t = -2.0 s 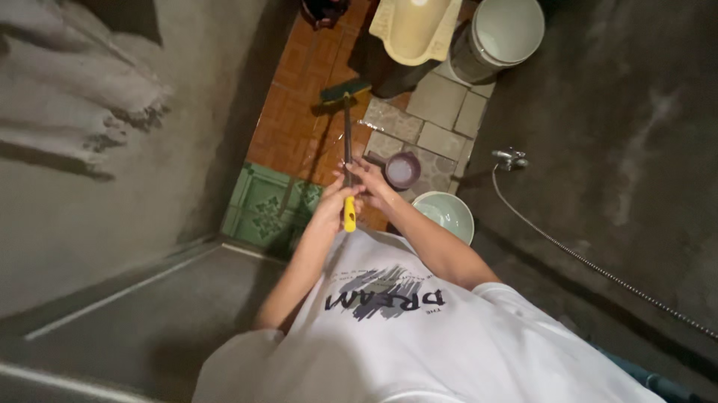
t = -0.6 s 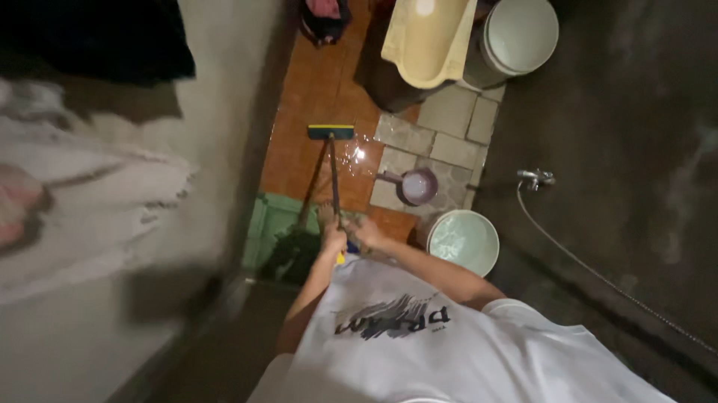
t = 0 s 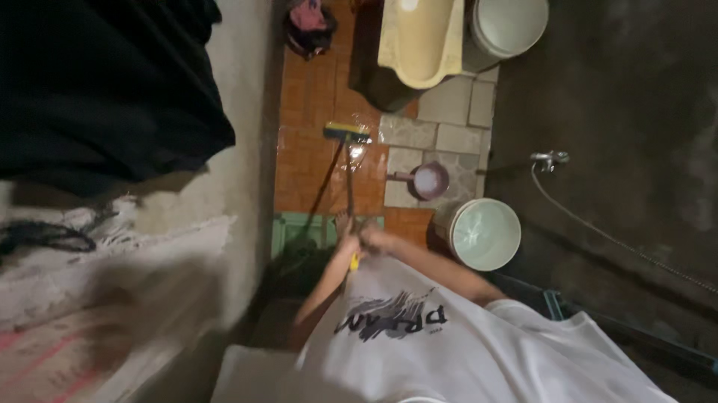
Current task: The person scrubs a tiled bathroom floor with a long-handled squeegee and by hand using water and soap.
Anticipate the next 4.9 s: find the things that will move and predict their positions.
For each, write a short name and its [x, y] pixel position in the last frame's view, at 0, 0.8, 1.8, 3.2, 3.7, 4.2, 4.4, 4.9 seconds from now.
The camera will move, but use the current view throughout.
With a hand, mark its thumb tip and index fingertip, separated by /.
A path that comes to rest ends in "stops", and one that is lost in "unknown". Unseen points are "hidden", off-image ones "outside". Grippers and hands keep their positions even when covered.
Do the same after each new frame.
long-handled floor brush with yellow grip: [349, 188] [359, 188] [336, 169] [330, 143] [326, 127] [333, 112] [339, 109] [344, 104]
left hand: [357, 223]/[351, 197] [368, 228]/[362, 202] [343, 210]/[336, 195] [324, 194]/[318, 175] [311, 166]/[311, 151] [331, 148]/[328, 145] [326, 152]/[321, 137] [341, 142]/[338, 146]
right hand: [349, 226]/[345, 227] [348, 221]/[340, 227] [330, 204]/[325, 206] [345, 177]/[344, 160] [334, 153]/[348, 125] [344, 154]/[359, 121] [347, 154]/[362, 122] [361, 150]/[362, 117]

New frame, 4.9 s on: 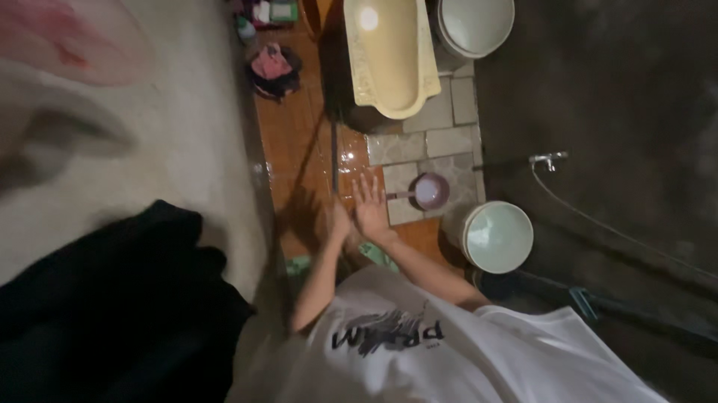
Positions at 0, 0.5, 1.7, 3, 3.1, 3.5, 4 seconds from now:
long-handled floor brush with yellow grip: [334, 166] [338, 165] [332, 150] [333, 143] [337, 169] [349, 175] [343, 184]
left hand: [342, 207]/[338, 208] [352, 209]/[339, 195] [336, 188]/[332, 183] [338, 182]/[330, 164] [346, 178]/[333, 159] [359, 213]/[349, 200] [356, 213]/[344, 195]
right hand: [362, 208]/[356, 177] [364, 211]/[367, 175] [367, 148]/[377, 105] [370, 154]/[376, 111] [376, 157]/[381, 113] [388, 167]/[390, 125] [390, 180]/[388, 136]

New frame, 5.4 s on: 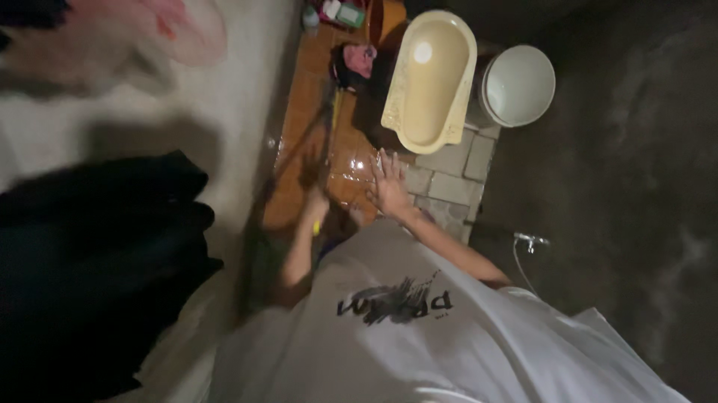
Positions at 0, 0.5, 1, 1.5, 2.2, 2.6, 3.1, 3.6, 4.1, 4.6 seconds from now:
long-handled floor brush with yellow grip: [329, 151] [321, 148] [318, 155] [317, 148] [311, 136] [315, 114] [329, 108] [313, 87] [318, 92] [318, 77]
left hand: [324, 192]/[318, 177] [332, 196]/[320, 178] [321, 199]/[325, 200] [341, 193]/[343, 191] [326, 172]/[331, 169] [331, 144]/[329, 138] [355, 151]/[354, 144] [331, 146]/[329, 139] [343, 121]/[341, 115] [337, 123]/[336, 118]
right hand: [369, 194]/[375, 158] [365, 193]/[370, 154] [359, 192]/[363, 154] [361, 191]/[362, 151] [361, 175]/[357, 137] [371, 164]/[363, 125] [360, 161]/[352, 121] [333, 154]/[328, 125] [336, 154]/[324, 133] [340, 139]/[333, 122]

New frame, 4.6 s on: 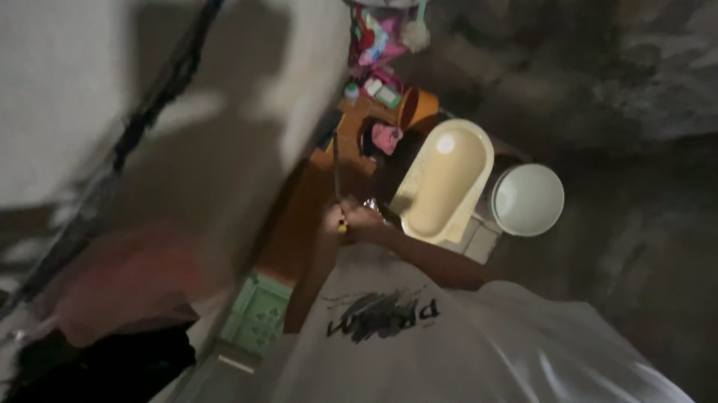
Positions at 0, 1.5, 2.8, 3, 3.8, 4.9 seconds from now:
long-handled floor brush with yellow grip: [337, 174] [336, 180] [338, 188] [329, 194] [310, 221] [281, 290]
left hand: [343, 217]/[344, 211] [341, 216]/[346, 217] [333, 224]/[340, 224] [328, 232]/[334, 232] [315, 252]/[314, 255] [286, 321]/[290, 312]
right hand: [342, 232]/[340, 214] [340, 235]/[343, 225] [331, 244]/[331, 220] [329, 254]/[326, 231] [313, 292]/[307, 264] [296, 358]/[285, 334]

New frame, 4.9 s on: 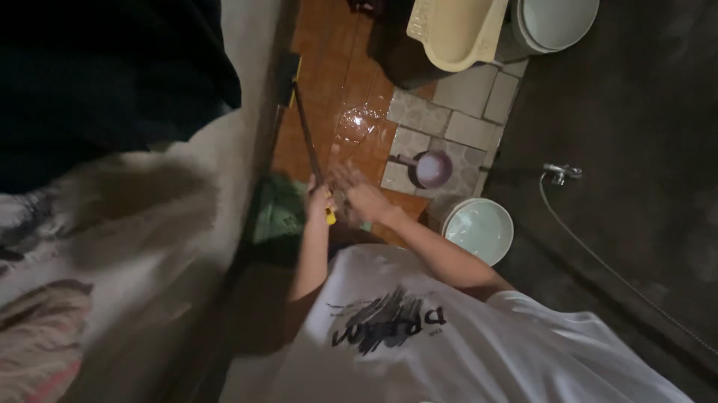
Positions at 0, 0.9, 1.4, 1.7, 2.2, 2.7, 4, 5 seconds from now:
long-handled floor brush with yellow grip: [307, 140] [302, 138] [295, 143] [294, 138] [303, 155] [329, 185] [330, 224] [331, 228]
left hand: [322, 173]/[324, 165] [324, 171]/[328, 167] [308, 182]/[312, 179] [308, 184]/[311, 180] [311, 209]/[314, 207] [353, 197]/[354, 194] [342, 223]/[345, 213] [343, 232]/[350, 231]
right hand: [347, 197]/[329, 166] [317, 208]/[303, 181] [309, 223]/[296, 182] [310, 217]/[291, 181] [316, 228]/[301, 198] [368, 234]/[343, 217] [348, 231]/[342, 221] [354, 240]/[350, 240]

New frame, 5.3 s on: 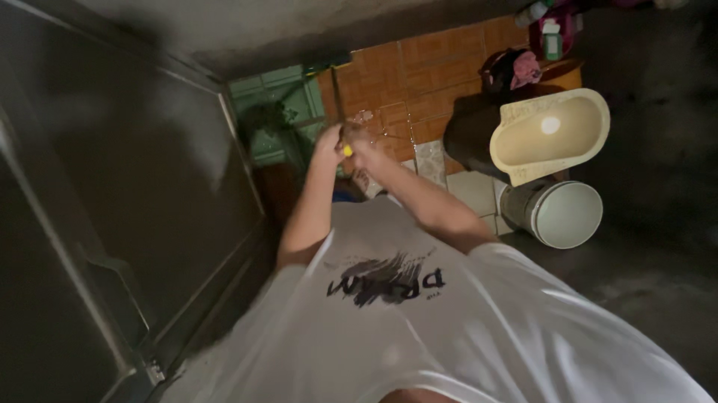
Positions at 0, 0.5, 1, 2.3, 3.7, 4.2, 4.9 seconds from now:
long-handled floor brush with yellow grip: [338, 101] [362, 81] [353, 98] [304, 104] [240, 99] [358, 62] [454, 45]
left hand: [344, 117]/[347, 124] [360, 100]/[364, 103] [361, 114]/[369, 112] [329, 109]/[341, 110] [268, 105]/[276, 103] [401, 66]/[409, 74] [477, 64]/[484, 71]
right hand: [339, 128]/[337, 129] [363, 102]/[361, 111] [366, 120]/[365, 121] [327, 157]/[323, 143] [261, 147]/[264, 124] [373, 100]/[376, 88] [481, 72]/[481, 64]

